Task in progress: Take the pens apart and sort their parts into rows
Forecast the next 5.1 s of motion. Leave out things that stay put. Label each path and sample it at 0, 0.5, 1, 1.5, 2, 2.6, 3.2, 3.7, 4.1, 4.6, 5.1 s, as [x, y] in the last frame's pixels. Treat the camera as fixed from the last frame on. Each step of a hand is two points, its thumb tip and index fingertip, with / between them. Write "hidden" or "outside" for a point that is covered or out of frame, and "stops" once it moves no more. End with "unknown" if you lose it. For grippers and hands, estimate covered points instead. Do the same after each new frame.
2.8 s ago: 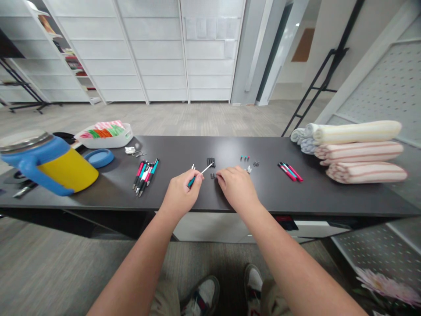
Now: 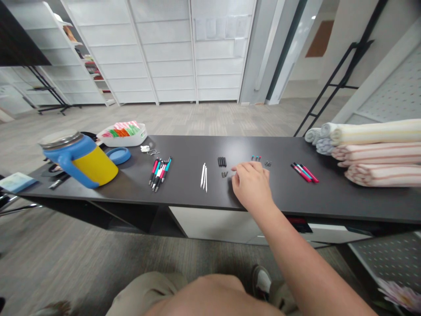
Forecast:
teal pen barrel: hidden [232, 260] [208, 175] [229, 173] [231, 170] [236, 166] [246, 161] [246, 172] [282, 160] [278, 172] [277, 170]
right hand: [237, 175]/[232, 172] [235, 179]/[228, 175] [230, 183]/[226, 176] [237, 176]/[237, 172] [239, 163]/[235, 160] [248, 155]/[242, 155] [260, 148]/[252, 148] [231, 174]/[231, 174] [264, 155]/[261, 158] [267, 173]/[266, 174] [260, 172]/[261, 172]

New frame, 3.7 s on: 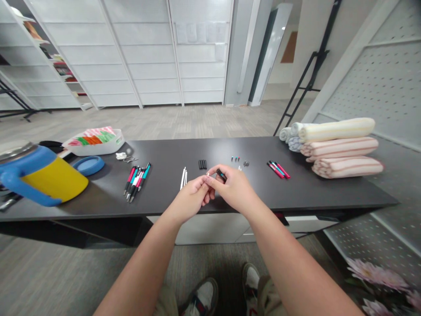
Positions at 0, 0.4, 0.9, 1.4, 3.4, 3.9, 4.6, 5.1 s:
teal pen barrel: [222, 176] [253, 161] [255, 172] [252, 170] [295, 148] [265, 170] [265, 167] [269, 170]
left hand: [213, 179]/[212, 193] [214, 181]/[219, 188] [213, 179]/[217, 188] [213, 181]/[218, 188] [219, 187]/[219, 187] [219, 188]/[218, 189] [204, 184]/[206, 187] [148, 179]/[147, 176]
right hand: [206, 179]/[208, 178] [237, 158]/[236, 161] [244, 174]/[244, 175] [236, 174]/[238, 174] [301, 149]/[289, 146] [264, 171]/[266, 170] [269, 170]/[269, 171] [263, 166]/[263, 166]

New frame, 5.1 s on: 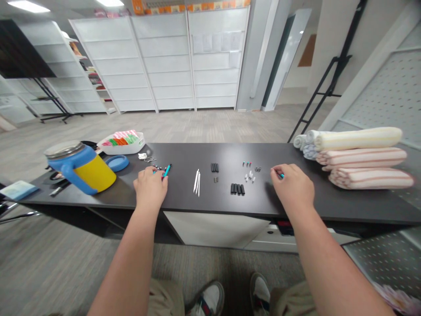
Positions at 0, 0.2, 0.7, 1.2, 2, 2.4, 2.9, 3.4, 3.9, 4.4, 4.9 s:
teal click pen: [166, 171] [171, 171] [173, 172] [220, 183] [221, 189] [224, 194] [225, 192] [222, 190] stops
left hand: [166, 177]/[165, 175] [171, 177]/[169, 174] [169, 176]/[166, 178] [213, 188]/[212, 185] [215, 191]/[216, 187] [222, 199]/[220, 195] [222, 198]/[225, 191] [220, 195]/[220, 190] stops
right hand: [275, 171]/[275, 171] [272, 171]/[272, 172] [274, 169]/[273, 171] [234, 186]/[230, 180] [231, 191]/[228, 194] [227, 191]/[233, 203] [229, 190]/[228, 196] [228, 192]/[226, 191] [228, 192]/[225, 189] [266, 181]/[264, 184] [267, 184]/[267, 184]

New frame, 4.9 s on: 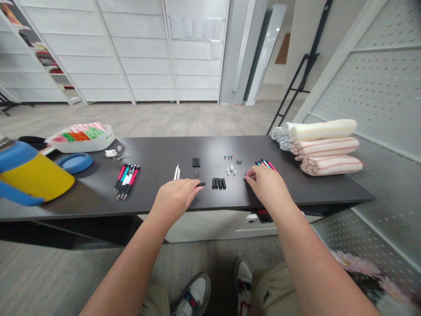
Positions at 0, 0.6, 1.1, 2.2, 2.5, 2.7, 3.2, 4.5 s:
teal click pen: [201, 184] [201, 185] [201, 184] [204, 187] [204, 188] [204, 188] [201, 189] [202, 196]
small metal pen tip: [245, 176] [240, 167] [239, 164] stops
left hand: [200, 189]/[199, 184] [200, 189]/[199, 185] [200, 189]/[199, 185] [199, 192]/[200, 192] [198, 193]/[197, 194] [198, 193]/[196, 194] [200, 192]/[192, 196] [203, 196]/[194, 203]
right hand: [247, 177]/[247, 177] [243, 172]/[238, 171] [242, 170]/[237, 168] [205, 191]/[205, 190] [205, 191]/[204, 190] [206, 191]/[204, 190] [206, 190]/[203, 189] [205, 192]/[212, 203]

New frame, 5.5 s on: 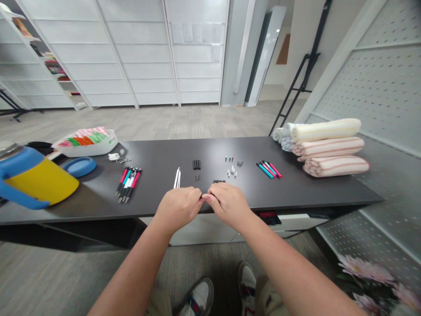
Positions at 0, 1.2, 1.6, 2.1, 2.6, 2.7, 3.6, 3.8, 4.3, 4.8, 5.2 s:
teal click pen: [202, 196] [200, 195] [199, 195] [191, 190] [192, 189] [192, 188] [194, 185] [194, 185] [195, 185] [201, 194] [202, 190]
black rubber pen grip: hidden hidden hidden [220, 180] [219, 174] [224, 172] [235, 189] [232, 189] [230, 185] hidden hidden
left hand: [202, 198]/[196, 202] [202, 195]/[190, 203] [203, 195]/[187, 202] [204, 192]/[182, 202] [201, 189]/[183, 201] [198, 188]/[183, 200] [193, 186]/[185, 198] [194, 187]/[185, 198] [195, 187]/[187, 198] [200, 195]/[193, 200] [203, 196]/[202, 191]
right hand: [204, 195]/[210, 201] [204, 192]/[211, 203] [206, 191]/[213, 204] [227, 178]/[223, 192] [222, 177]/[218, 174] [227, 176]/[223, 170] [241, 190]/[234, 184] [234, 193]/[232, 187] [231, 190]/[227, 184] [208, 195]/[208, 197] [214, 188]/[215, 196]

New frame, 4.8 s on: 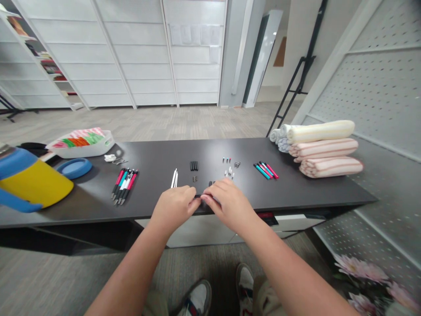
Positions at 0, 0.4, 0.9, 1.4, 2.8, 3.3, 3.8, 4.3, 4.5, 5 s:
teal click pen: [197, 196] [199, 192] [200, 191] [200, 192] [199, 188] [188, 189] [177, 187] stops
black pen front tube: hidden hidden hidden hidden [217, 184] [223, 175] [202, 164] [201, 164] [200, 165] [196, 168]
left hand: [197, 197]/[190, 202] [199, 197]/[199, 192] [200, 196]/[199, 192] [199, 197]/[199, 193] [196, 193]/[200, 189] [191, 189]/[193, 186] [182, 183]/[183, 181] [181, 183]/[183, 182] [180, 182]/[182, 182] [183, 184]/[186, 184]
right hand: [204, 197]/[205, 198] [211, 190]/[212, 198] [211, 192]/[213, 194] [210, 195]/[210, 190] [219, 186]/[216, 185] [228, 177]/[225, 176] [204, 162]/[203, 163] [202, 162]/[203, 164] [202, 163]/[202, 165] [200, 155]/[199, 161]

